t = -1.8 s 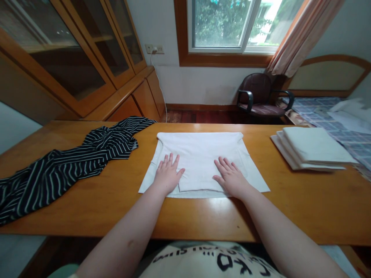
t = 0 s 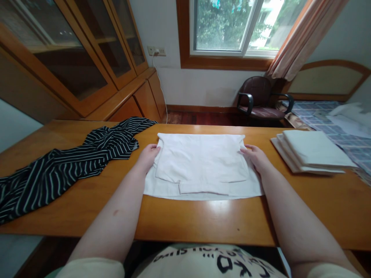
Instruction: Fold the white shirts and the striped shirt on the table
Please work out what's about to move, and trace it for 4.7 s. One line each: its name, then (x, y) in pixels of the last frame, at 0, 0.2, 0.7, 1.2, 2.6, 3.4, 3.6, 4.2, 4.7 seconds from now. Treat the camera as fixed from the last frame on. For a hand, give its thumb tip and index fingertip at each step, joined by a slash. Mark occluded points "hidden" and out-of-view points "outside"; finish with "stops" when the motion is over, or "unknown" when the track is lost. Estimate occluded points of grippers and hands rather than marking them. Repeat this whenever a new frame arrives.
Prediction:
white shirt: (202, 164) (203, 166) (203, 168) (205, 163) (204, 161) (202, 164) (202, 169) (203, 173) (203, 173)
left hand: (161, 148)/(160, 146) (167, 152)/(164, 146) (167, 161)/(167, 155) (168, 159)/(167, 152) (166, 152)/(156, 136) (158, 157)/(158, 149) (154, 162)/(156, 159) (159, 164)/(156, 167) (162, 165)/(163, 163)
right hand: (240, 150)/(242, 146) (239, 154)/(238, 151) (239, 161)/(239, 158) (242, 155)/(244, 153) (243, 152)/(248, 140) (252, 165)/(253, 163) (256, 176)/(255, 173) (247, 165)/(257, 172) (246, 169)/(246, 171)

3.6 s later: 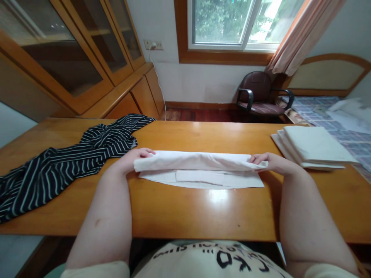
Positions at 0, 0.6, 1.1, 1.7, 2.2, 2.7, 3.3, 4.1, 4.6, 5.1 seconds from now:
white shirt: (201, 167) (202, 171) (203, 171) (201, 172) (198, 157) (201, 156) (198, 156) stops
left hand: (153, 160)/(154, 157) (158, 162)/(154, 164) (161, 162)/(162, 161) (157, 172)/(161, 160) (155, 149)/(152, 143) (155, 144)/(155, 144) (157, 152)/(154, 152) (152, 147)/(148, 147) (149, 150)/(148, 153) (184, 155)/(184, 144)
right hand: (256, 173)/(255, 170) (247, 162)/(257, 169) (246, 166)/(246, 168) (248, 170)/(241, 165) (241, 153)/(241, 150) (240, 152)/(244, 153) (238, 159)/(240, 160) (236, 161)/(239, 161) (239, 155)/(241, 157) (228, 149)/(231, 141)

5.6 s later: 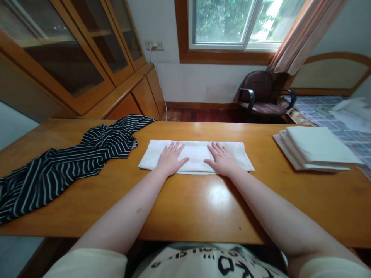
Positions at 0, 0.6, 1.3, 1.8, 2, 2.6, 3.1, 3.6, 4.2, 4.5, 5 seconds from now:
left hand: (188, 158)/(183, 145) (170, 148)/(157, 141) (156, 142)/(151, 141) (157, 144)/(153, 141) (157, 144)/(151, 140) (156, 144)/(152, 147) (148, 144)/(149, 146) (151, 150)/(153, 145) (155, 152)/(155, 150) (153, 147)/(152, 149) (152, 144)/(149, 142)

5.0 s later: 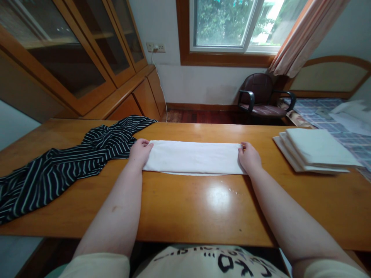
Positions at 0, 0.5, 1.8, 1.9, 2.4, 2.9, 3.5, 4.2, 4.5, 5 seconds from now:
left hand: (153, 145)/(150, 143) (151, 145)/(151, 141) (152, 156)/(150, 156) (150, 157)/(148, 156) (185, 155)/(184, 143) (177, 150)/(172, 141) (169, 147)/(160, 138) (165, 148)/(157, 144) (163, 147)/(154, 137) (162, 150)/(165, 150)
right hand: (240, 148)/(241, 144) (240, 148)/(237, 144) (237, 150)/(242, 154) (236, 151)/(241, 155) (214, 156)/(219, 143) (210, 154)/(214, 143) (220, 149)/(224, 139) (190, 171)/(198, 151) unknown

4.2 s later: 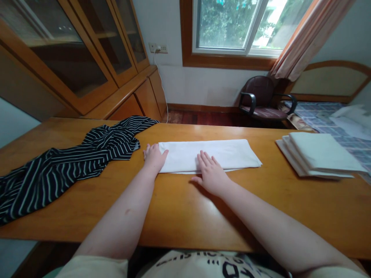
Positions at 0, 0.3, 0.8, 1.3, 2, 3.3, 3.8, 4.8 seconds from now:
white shirt: (202, 156) (203, 155) (204, 155) (211, 153) (228, 153) (211, 165) stops
left hand: (167, 150)/(159, 145) (166, 148)/(156, 138) (164, 152)/(167, 152) (175, 139)/(184, 141) (228, 154)/(226, 155) (191, 180)/(188, 169) (194, 174)/(191, 180) (203, 173)/(202, 162)

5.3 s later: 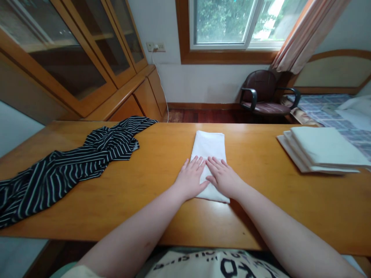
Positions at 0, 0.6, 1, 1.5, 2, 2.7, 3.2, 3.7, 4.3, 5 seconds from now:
left hand: (209, 181)/(206, 162) (201, 172)/(202, 159) (203, 178)/(203, 161) (190, 168)/(198, 163) (190, 196)/(204, 170) (195, 183)/(204, 180) (189, 173)/(190, 165) (192, 177)/(197, 168) (195, 166)/(192, 157) (190, 161)/(191, 163)
right hand: (208, 176)/(206, 160) (216, 174)/(221, 154) (204, 193)/(209, 163) (215, 170)/(212, 161) (217, 167)/(213, 164) (226, 175)/(212, 163) (214, 185)/(206, 164) (217, 177)/(210, 167) (217, 164)/(216, 161) (225, 155)/(223, 154)

